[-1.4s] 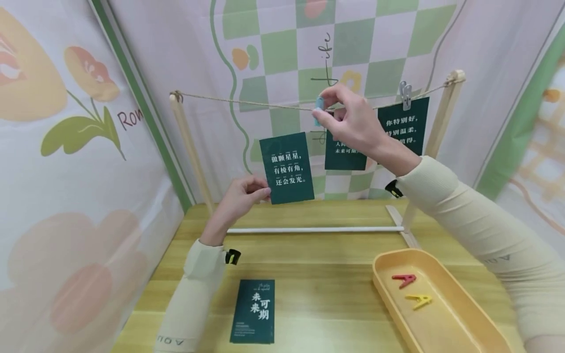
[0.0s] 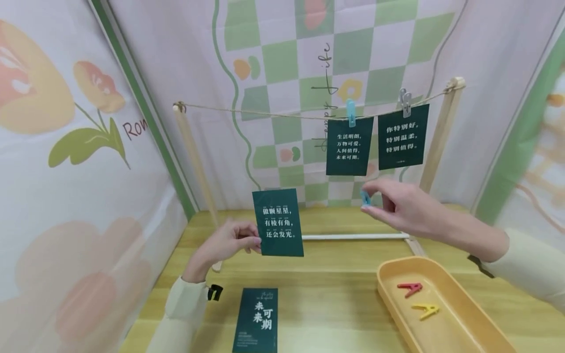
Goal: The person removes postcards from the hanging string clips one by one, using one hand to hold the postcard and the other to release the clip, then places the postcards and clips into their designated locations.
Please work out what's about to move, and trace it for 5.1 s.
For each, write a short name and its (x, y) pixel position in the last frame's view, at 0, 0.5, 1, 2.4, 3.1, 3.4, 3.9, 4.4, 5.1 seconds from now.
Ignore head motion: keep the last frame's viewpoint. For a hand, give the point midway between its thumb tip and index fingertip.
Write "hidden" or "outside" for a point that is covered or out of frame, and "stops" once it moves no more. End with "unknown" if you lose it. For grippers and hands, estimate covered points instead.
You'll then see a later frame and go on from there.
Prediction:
green postcard reading 做颗星星: (278, 223) (270, 241) (264, 258) (253, 302) (257, 312) (258, 313) stops
blue clothespin: (365, 199) (378, 230) (392, 253) (429, 322) (430, 324) (428, 326) (432, 330) stops
left hand: (272, 242) (262, 261) (253, 278) (244, 324) (248, 333) (249, 330) (247, 300) (258, 267) (276, 235)
right hand: (373, 202) (383, 234) (398, 257) (441, 327) (442, 330) (440, 330) (431, 296) (420, 250) (398, 187)

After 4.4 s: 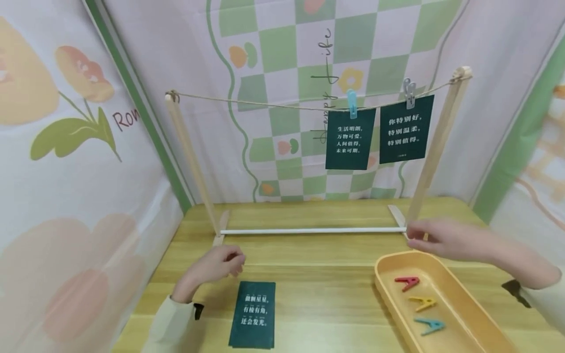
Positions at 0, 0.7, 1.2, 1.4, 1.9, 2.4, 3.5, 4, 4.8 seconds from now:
left hand: (255, 262) (274, 230) (284, 220) (290, 212) (295, 190) (308, 178) (327, 166) (334, 160) (340, 163)
right hand: (420, 246) (400, 182) (394, 150) (393, 132) (386, 107) (371, 91) (362, 86) (359, 91) (359, 91)

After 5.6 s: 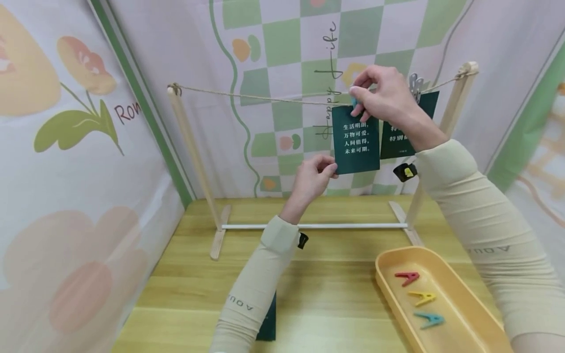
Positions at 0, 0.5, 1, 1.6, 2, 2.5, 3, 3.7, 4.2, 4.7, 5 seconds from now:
green postcard reading 生活明朗: (356, 139) (355, 139) (351, 140) (328, 153) (318, 163) (306, 177) (296, 200) (289, 241) (277, 263) (261, 281) (260, 288)
blue clothespin: (356, 101) (356, 93) (366, 85) (371, 107) (377, 117) (376, 151) (385, 187) (408, 231) (423, 250) (432, 267) (434, 285)
left hand: (349, 164) (348, 166) (347, 171) (327, 185) (316, 194) (302, 206) (291, 227) (282, 264) (266, 284) (252, 303) (250, 310)
right hand: (362, 89) (366, 81) (377, 69) (383, 97) (386, 116) (386, 157) (395, 195) (414, 237) (430, 257) (440, 274) (443, 293)

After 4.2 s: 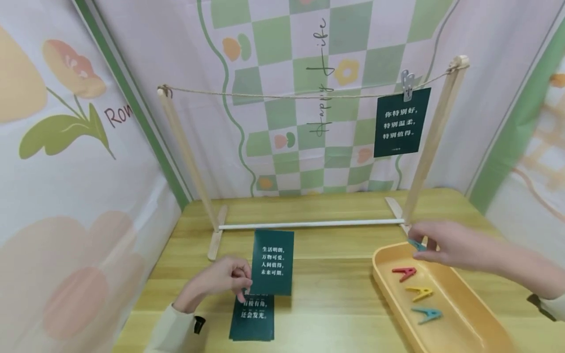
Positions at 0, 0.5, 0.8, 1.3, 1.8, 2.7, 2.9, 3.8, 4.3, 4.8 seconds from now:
green postcard reading 生活明朗: (272, 263) (257, 280) (256, 287) (251, 298) (252, 305) (252, 305) (253, 312) stops
blue clothespin: (417, 246) (426, 263) (428, 281) (432, 309) (428, 316) (436, 322) stops
left hand: (262, 284) (248, 303) (247, 310) (243, 323) (246, 326) (245, 323) (244, 308) (257, 246) (274, 230) (300, 218)
right hand: (424, 253) (434, 269) (437, 288) (445, 320) (446, 324) (434, 305) (425, 275) (411, 205) (404, 179) (408, 128)

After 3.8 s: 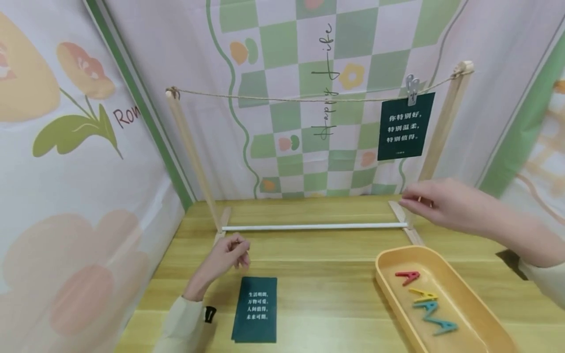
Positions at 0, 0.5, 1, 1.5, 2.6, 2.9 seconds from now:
left hand: (261, 247) (277, 231) (304, 220) (317, 206) (350, 173) (357, 166)
right hand: (415, 208) (407, 182) (413, 132) (436, 83) (418, 73) (413, 77)

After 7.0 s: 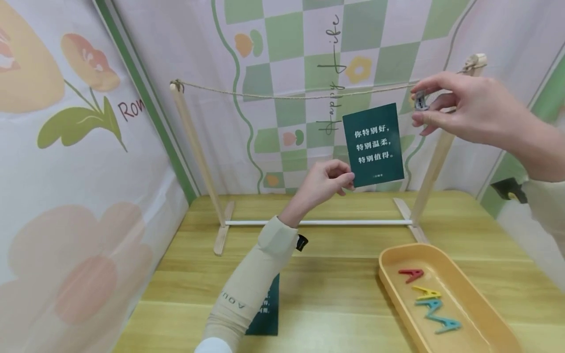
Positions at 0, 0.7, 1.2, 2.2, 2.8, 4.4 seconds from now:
green postcard reading 你特别好: (373, 145) (349, 164) (328, 183) (299, 235) (275, 265) (258, 301)
silver clip: (419, 100) (428, 150) (418, 206) (422, 265) (435, 302) (447, 333)
left hand: (365, 177) (343, 193) (320, 208) (288, 255) (265, 284) (253, 316)
right hand: (426, 107) (432, 158) (417, 209) (426, 275) (445, 315) (457, 337)

